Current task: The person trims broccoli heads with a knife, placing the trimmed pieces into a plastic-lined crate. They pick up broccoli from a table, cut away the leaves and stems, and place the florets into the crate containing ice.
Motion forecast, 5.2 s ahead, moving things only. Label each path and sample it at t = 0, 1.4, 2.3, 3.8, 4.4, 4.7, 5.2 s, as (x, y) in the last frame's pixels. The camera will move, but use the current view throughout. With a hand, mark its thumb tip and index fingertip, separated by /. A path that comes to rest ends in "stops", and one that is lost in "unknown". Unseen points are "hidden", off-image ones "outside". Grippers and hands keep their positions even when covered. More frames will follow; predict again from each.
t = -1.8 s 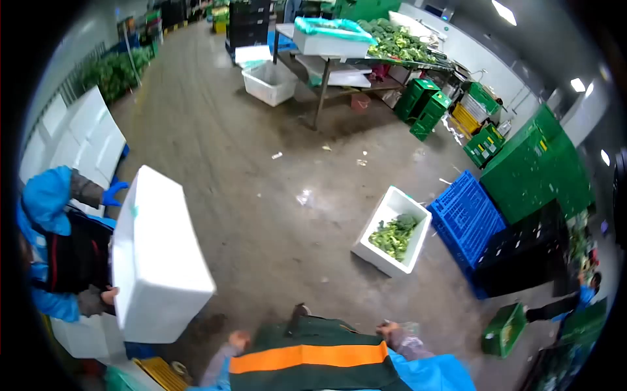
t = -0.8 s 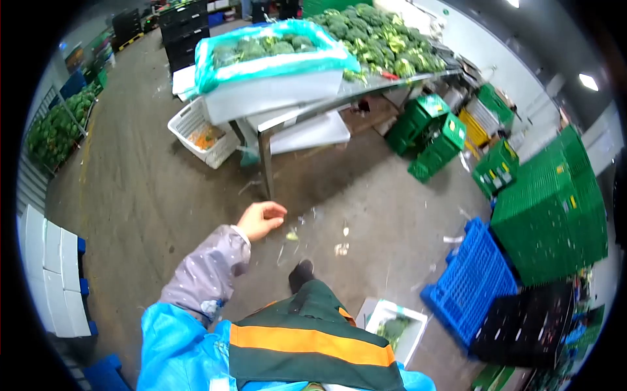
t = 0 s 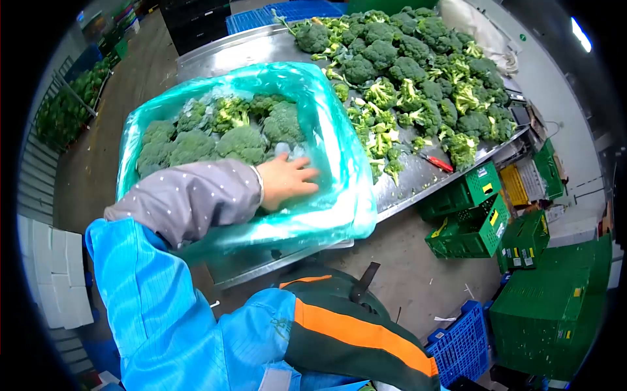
curved knife: (399, 315) (431, 155) (430, 161) (465, 164) (465, 158) (451, 165) (427, 179)
broccoli head: hidden (403, 159) (403, 154) (440, 172) (436, 175) (408, 169) (404, 164)
left hand: (276, 198)/(313, 189) (406, 163)/(381, 143) (407, 161)/(387, 139) (437, 183)/(442, 154) (437, 183)/(432, 171) (410, 180)/(397, 160) (411, 183)/(391, 145)
right hand: (382, 327)/(385, 324) (442, 165)/(439, 160) (439, 176)/(434, 171) (456, 179)/(455, 175) (454, 182)/(460, 177) (454, 190)/(454, 184) (440, 188)/(438, 180)

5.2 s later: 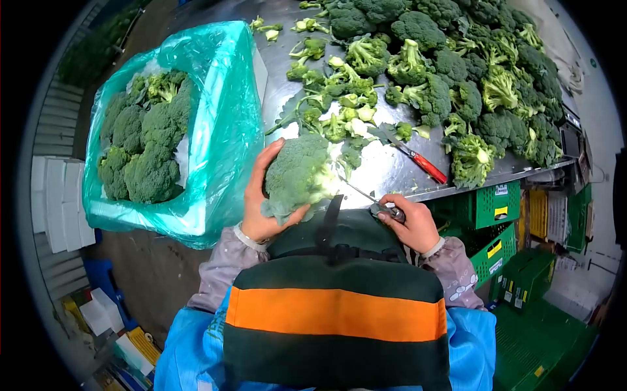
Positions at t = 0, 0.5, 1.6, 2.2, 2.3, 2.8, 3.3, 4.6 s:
curved knife: (368, 197) (395, 160) (432, 141) (406, 154) (406, 156) (384, 121) (365, 132) (372, 187)
broccoli head: (299, 176) (328, 161) hidden hidden hidden hidden hidden hidden
broccoli head: (180, 106) (180, 106) (172, 97) (176, 112) (171, 110) (131, 103) (319, 183) (307, 166)
left hand: (308, 206)/(279, 145) (328, 170)/(318, 141) (173, 120)/(172, 85) (187, 138)/(189, 85) (177, 143)/(174, 85) (128, 177)/(135, 108) (318, 189)/(300, 159) (294, 184)/(296, 139)
right hand: (384, 216)/(386, 203) (385, 197)/(394, 160) (411, 159)/(411, 160) (386, 180)/(386, 179) (388, 181)/(388, 180) (365, 147)/(356, 140) (342, 179)/(342, 144) (403, 189)/(400, 186)

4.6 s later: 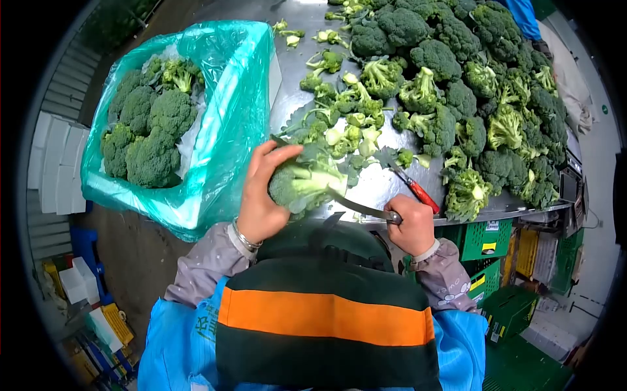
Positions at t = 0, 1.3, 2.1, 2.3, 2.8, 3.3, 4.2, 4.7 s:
curved knife: (364, 209) (394, 216) (455, 123) (448, 132) (432, 151) (411, 172) (369, 201) (375, 204)
broccoli head: (306, 182) (311, 180) (399, 161) (499, 78) hidden hidden hidden hidden
broccoli head: (172, 112) (172, 112) (172, 112) (172, 112) (160, 115) (158, 100) (315, 200) (328, 203)
left hand: (290, 196)/(299, 154) (296, 170)/(299, 148) (354, 151)/(353, 137) (357, 184)/(365, 162) (176, 121)/(151, 83) (156, 110)/(136, 88) (310, 205)/(291, 168) (318, 213)/(298, 198)
right hand: (394, 215)/(391, 212) (410, 218)/(407, 213) (422, 154)/(424, 144) (520, 82)/(522, 93) (417, 167)/(417, 161) (392, 196)/(393, 193) (379, 198)/(370, 186) (379, 209)/(379, 210)

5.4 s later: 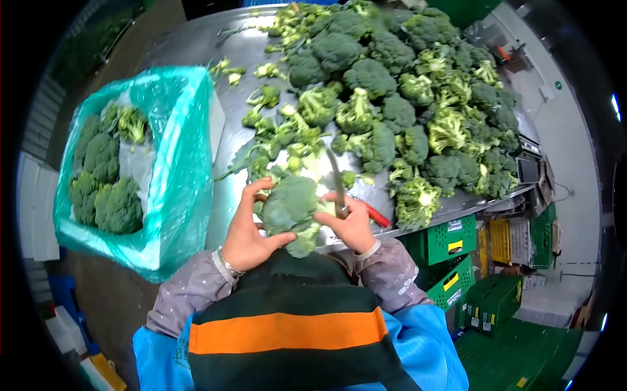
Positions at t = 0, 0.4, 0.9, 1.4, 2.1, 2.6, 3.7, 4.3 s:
curved knife: (338, 183) (495, 77) (362, 180) (350, 202) (305, 185) hidden (304, 187) hidden
broccoli head: (293, 211) (473, 66) hidden hidden hidden hidden hidden hidden
broccoli head: (148, 126) (148, 126) (148, 126) (119, 147) (71, 195) (239, 224) (263, 203) (261, 200)
left hand: (289, 238)/(273, 186) (276, 239)/(269, 209) (96, 166)/(87, 144) (170, 106)/(169, 92) (73, 215)/(79, 184) (223, 225)/(239, 213) (279, 238)/(240, 193) (271, 243)/(222, 196)
right hand: (317, 218)/(321, 200) (475, 86)/(486, 86) (350, 202)/(350, 197) (336, 227)/(336, 222) (297, 208)/(297, 202) (320, 200)/(318, 192) (294, 224)/(285, 202) (295, 210)/(293, 199)

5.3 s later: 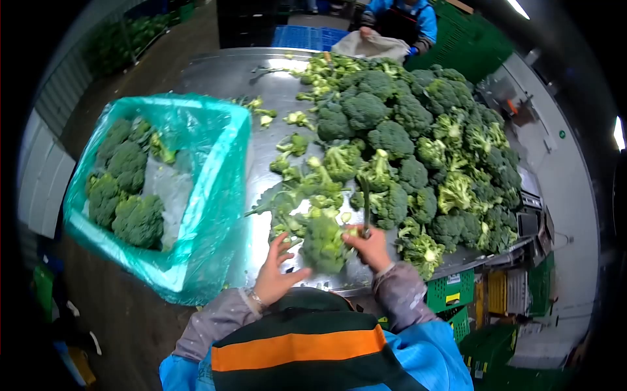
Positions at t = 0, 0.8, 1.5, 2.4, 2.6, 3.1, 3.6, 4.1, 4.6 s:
curved knife: (366, 208) (450, 152) (424, 195) (350, 236) (337, 239) (305, 258) (357, 247) (426, 211) (391, 220)
broccoli head: (325, 243) (431, 151) hidden hidden hidden hidden hidden hidden hidden
broccoli head: (161, 148) (161, 148) (161, 148) (168, 162) (167, 167) (261, 261) (264, 276) (385, 233) (434, 152)
left hand: (307, 273)/(288, 238) (245, 310)/(257, 268) (145, 179)/(138, 158) (176, 175)/(157, 145) (170, 161)/(152, 147) (239, 256)/(253, 238) (247, 282)/(250, 249) (335, 261)/(325, 228) (253, 296)/(256, 257)
right hand: (344, 238)/(348, 232) (432, 166)/(440, 157) (412, 194)/(417, 184) (339, 253)/(342, 248) (332, 259)/(333, 253) (323, 259)/(315, 253) (366, 262)/(364, 254) (400, 229)/(407, 219) (438, 171)/(444, 163)

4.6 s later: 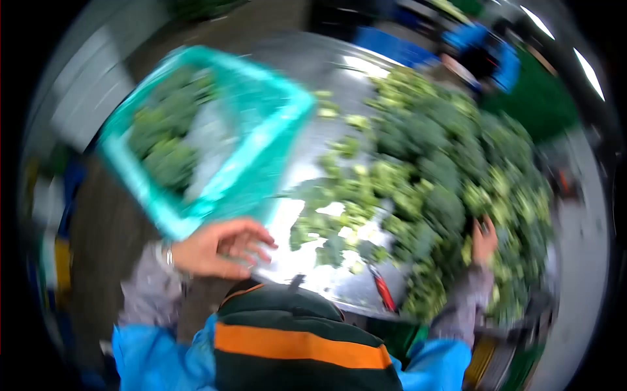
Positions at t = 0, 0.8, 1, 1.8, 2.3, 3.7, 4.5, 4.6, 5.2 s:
curved knife: (412, 254) (356, 246) (338, 203) (344, 270) (337, 272) (194, 186) (240, 210) (288, 221) (332, 268)
broccoli head: (171, 163) (168, 127) (160, 125) (293, 271) (289, 274) (141, 382) hidden hidden hidden
left hand: (249, 276)/(268, 241) (164, 138)/(166, 93) (153, 162)/(153, 89) (284, 288)/(295, 242) (282, 289)/(292, 246) (140, 388)/outside (116, 265)/(114, 254) (119, 224)/(116, 203) (172, 124)/(188, 96)
right hand: (475, 221)/(483, 215) (335, 259)/(338, 256) (311, 223)/(305, 207) (326, 267)/(331, 254) (349, 287)/(348, 281) (206, 221)/(208, 207) (235, 234)/(231, 229) (273, 246)/(273, 242) (307, 278)/(309, 275)

